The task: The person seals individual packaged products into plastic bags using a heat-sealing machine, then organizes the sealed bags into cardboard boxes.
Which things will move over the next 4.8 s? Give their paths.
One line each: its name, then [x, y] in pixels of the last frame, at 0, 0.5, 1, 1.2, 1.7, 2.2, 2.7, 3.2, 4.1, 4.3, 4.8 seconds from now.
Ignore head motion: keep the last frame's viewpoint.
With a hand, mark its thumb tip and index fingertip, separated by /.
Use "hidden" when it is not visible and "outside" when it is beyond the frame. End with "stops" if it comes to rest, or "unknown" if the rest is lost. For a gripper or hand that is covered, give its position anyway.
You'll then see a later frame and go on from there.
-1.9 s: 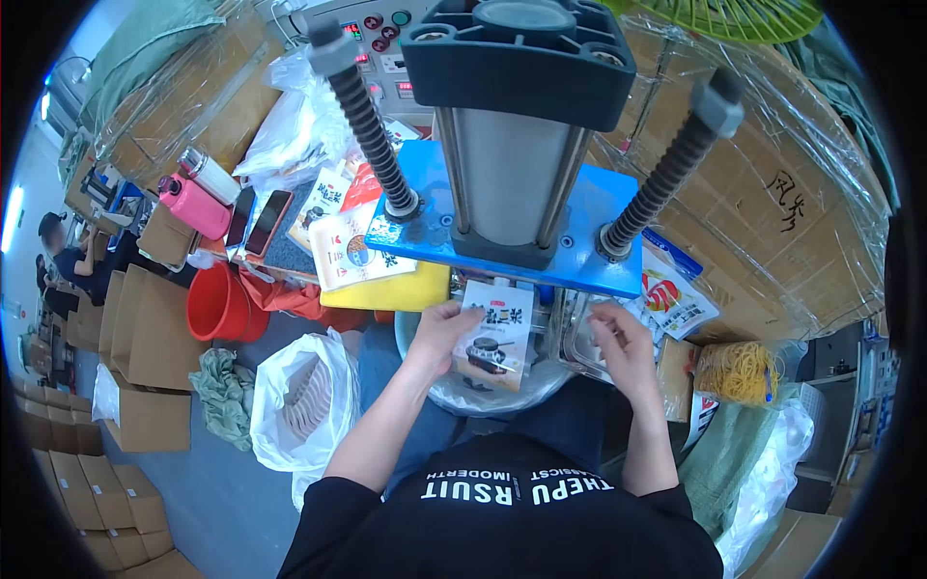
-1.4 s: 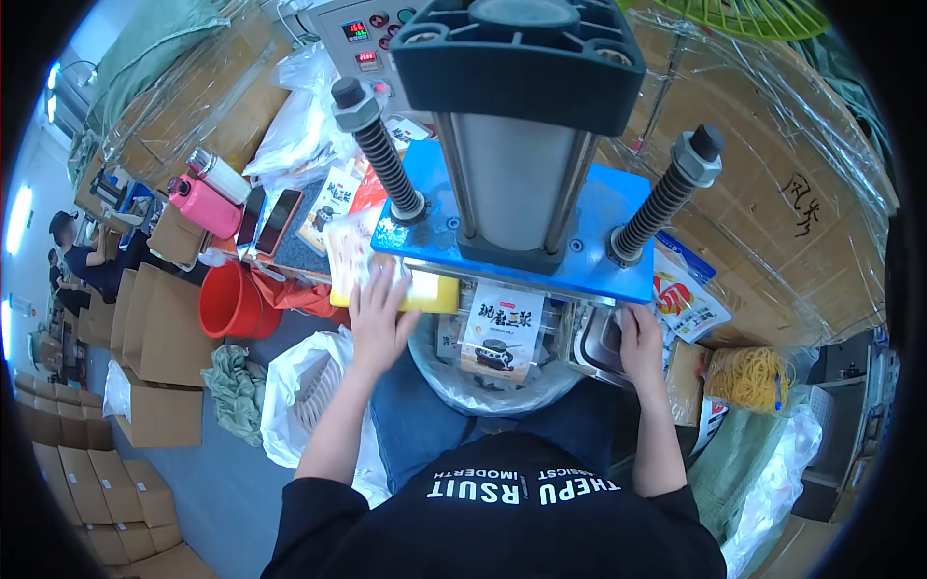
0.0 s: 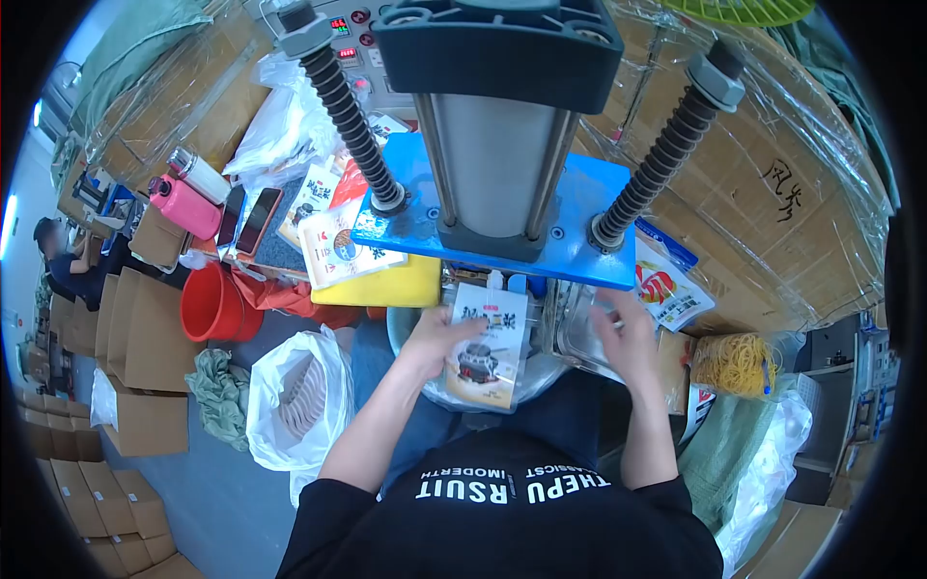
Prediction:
printed white pouch: [485, 347] [485, 316] [485, 316] [485, 316] hidden hidden hidden hidden hidden hidden hidden
printed white pouch: [349, 245] [349, 245] [398, 286] [481, 353] [485, 345] [483, 322] [483, 322] hidden hidden hidden hidden
printed white pouch: hidden hidden [347, 245] [347, 245] [347, 245] [347, 245] [381, 279] [488, 367] [486, 334] [485, 336] [485, 328]
printed white pouch: hidden hidden hidden hidden hidden hidden hidden [348, 247] [348, 247] [348, 247] [372, 282]
small white plastic spout: hidden hidden [583, 326] [535, 349] [496, 283] hidden hidden hidden hidden hidden hidden
small white plastic spout: hidden hidden hidden hidden hidden hidden [585, 332] [537, 358] [490, 275] hidden hidden
left hand: [483, 327]/[486, 321] [389, 278]/[376, 248] [396, 312]/[397, 296] [464, 369]/[471, 355] [479, 323]/[483, 318] [425, 284]/[418, 280] [385, 305]/[386, 292] [488, 376]/[482, 368] [484, 312]/[487, 305] [483, 311]/[484, 306] [375, 310]/[378, 291]
right hand: [592, 320]/[595, 291] [603, 319]/[606, 301] [594, 324]/[588, 313] [545, 355]/[539, 341] [558, 336]/[563, 292] [600, 311]/[603, 292] [578, 333]/[586, 319] [549, 363]/[545, 351] [587, 336]/[587, 309] [593, 313]/[601, 285] [609, 311]/[612, 300]

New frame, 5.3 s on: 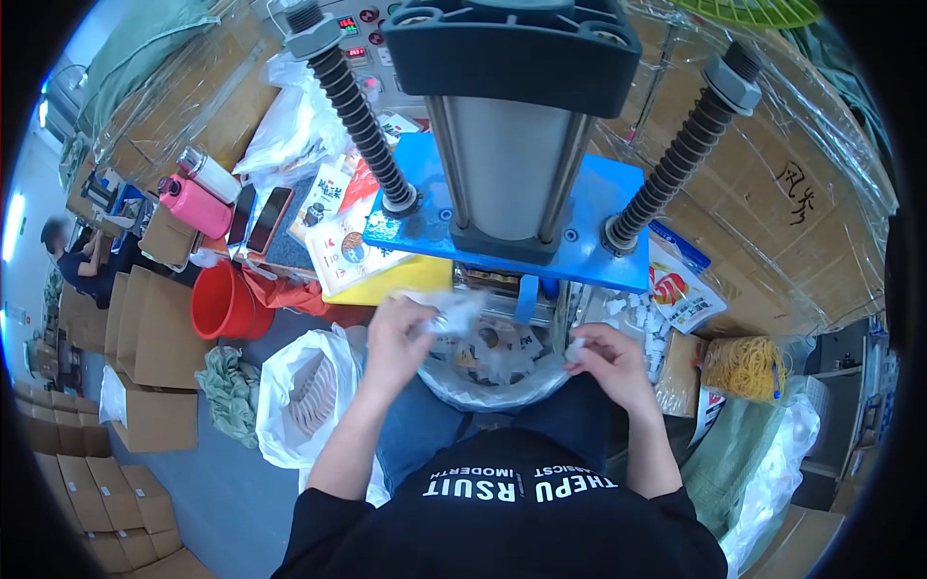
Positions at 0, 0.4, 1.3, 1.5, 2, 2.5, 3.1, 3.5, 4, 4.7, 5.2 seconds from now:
printed white pouch: [443, 313] [508, 382] [493, 325] [493, 325] hidden hidden hidden hidden hidden hidden hidden
printed white pouch: [355, 249] [355, 249] [379, 279] [366, 264] [507, 390] [494, 332] [493, 329] hidden hidden hidden hidden
printed white pouch: hidden hidden hidden hidden [354, 254] [354, 254] [361, 269] [504, 377] [497, 332] [494, 326] hidden
printed white pouch: hidden hidden hidden hidden hidden hidden hidden [355, 257] [355, 257] [376, 250] [397, 268]
stack of printed pouches: [353, 250] [353, 250] [353, 250] [353, 250] [353, 250] [353, 250] [353, 250] [353, 250] [353, 250] [370, 253] [390, 259]
small white plastic spout: [575, 349] [535, 342] hidden hidden hidden hidden hidden hidden hidden hidden hidden
small white plastic spout: hidden hidden [622, 320] [598, 327] [536, 344] hidden hidden hidden hidden hidden hidden
small white plastic spout: hidden hidden hidden hidden hidden hidden [595, 330] [539, 345] hidden hidden hidden
left hand: [425, 328]/[430, 315] [498, 376]/[499, 375] [395, 313]/[393, 291] [382, 298]/[384, 283] [502, 380]/[507, 374] [481, 305]/[483, 303] [397, 296]/[394, 282] [499, 378]/[498, 371] [487, 308]/[492, 305] [340, 246]/[335, 235] [415, 311]/[400, 272]
right hand: [582, 346]/[575, 327] [534, 352]/[532, 329] [623, 321]/[617, 306] [606, 326]/[602, 310] [536, 360]/[533, 326] [617, 311]/[616, 293] [607, 318]/[604, 307] [540, 354]/[532, 329] [596, 331]/[591, 313] [624, 332]/[620, 323] [615, 320]/[617, 302]

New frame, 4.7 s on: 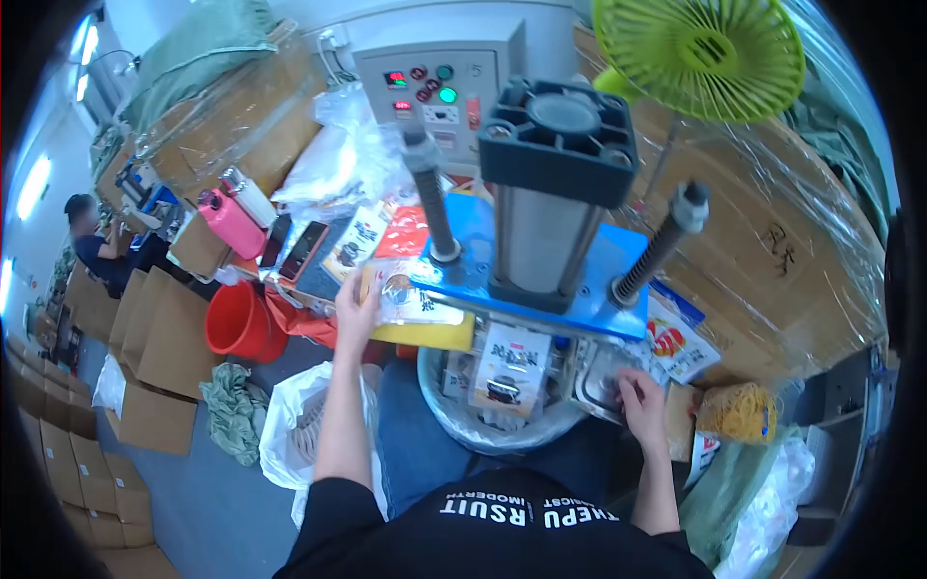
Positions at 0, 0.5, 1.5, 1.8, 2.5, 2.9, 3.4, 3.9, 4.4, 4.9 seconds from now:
printed white pouch: [410, 292] [427, 310] [516, 416] [523, 428] [510, 368] [510, 368] hidden hidden hidden hidden
printed white pouch: hidden hidden [434, 301] [434, 301] [434, 301] [428, 306] [523, 417] [517, 415] [514, 372] [514, 372]
printed white pouch: hidden hidden hidden hidden hidden hidden [423, 301] [423, 301] [423, 301] [427, 324]
small white plastic spout: hidden hidden hidden hidden [626, 367] [607, 374] [557, 385] [547, 364] hidden hidden
left hand: [376, 285]/[372, 274] [438, 351]/[428, 314] [516, 419]/[511, 414] [519, 416]/[523, 414] [441, 325]/[437, 310] [420, 340]/[428, 324] [511, 421]/[505, 421] [512, 408]/[513, 410] [469, 353]/[472, 347] [414, 339]/[417, 328]
right hand: [626, 380]/[622, 372] [618, 370]/[621, 354] [568, 391]/[564, 370] [552, 399]/[552, 374] [628, 374]/[627, 358] [608, 378]/[606, 362] [558, 392]/[565, 376] [564, 393]/[568, 362] [614, 370]/[622, 348] [607, 363]/[613, 352]

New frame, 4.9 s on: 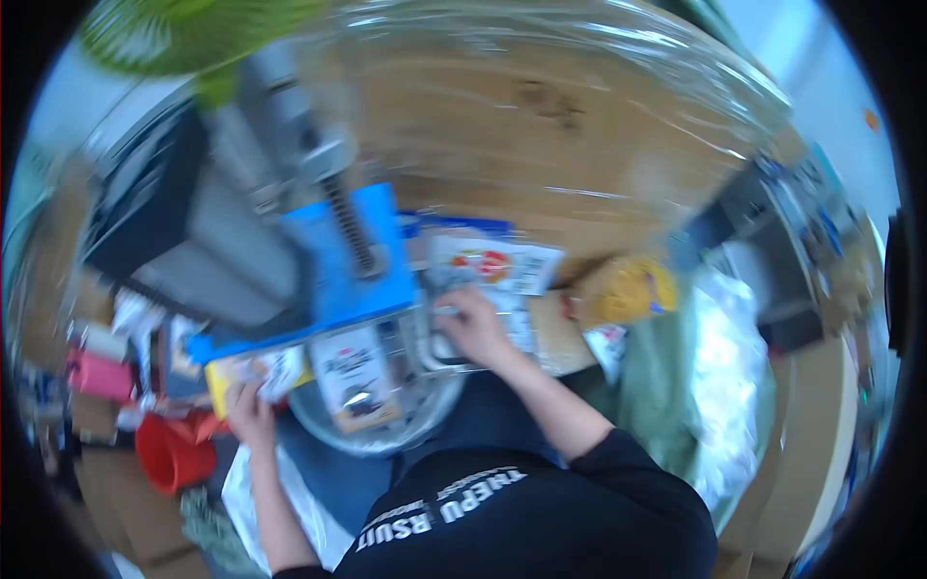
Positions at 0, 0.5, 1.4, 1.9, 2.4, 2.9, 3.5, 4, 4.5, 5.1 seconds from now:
printed white pouch: [267, 373] [359, 416] [381, 423] [346, 386] [329, 395] hidden hidden hidden hidden hidden
printed white pouch: hidden [248, 352] [248, 352] [248, 352] [248, 352] [256, 364] [367, 409] [356, 383] [349, 377] hidden
printed white pouch: hidden hidden hidden hidden hidden hidden [215, 371] [215, 371] [215, 371] [292, 417]
small white plastic spout: [443, 311] [374, 391] [397, 390] [337, 330] hidden hidden hidden hidden hidden hidden
small white plastic spout: hidden hidden hidden hidden hidden hidden [381, 377] [336, 330] hidden hidden
left hand: [263, 395]/[258, 384] [345, 428]/[343, 420] [375, 434]/[374, 432] [341, 383]/[343, 376] [264, 396]/[235, 371] [262, 394]/[254, 387] [350, 425]/[347, 409] [338, 376]/[344, 370] [268, 389]/[251, 365] [321, 427]/[318, 413]
right hand: [441, 320]/[440, 306] [382, 387]/[369, 382] [402, 390]/[388, 383] [438, 351]/[428, 335] [464, 326]/[453, 312] [472, 315]/[465, 296] [386, 386]/[371, 364] [435, 342]/[425, 329] [453, 319]/[450, 311] [392, 384]/[380, 379]

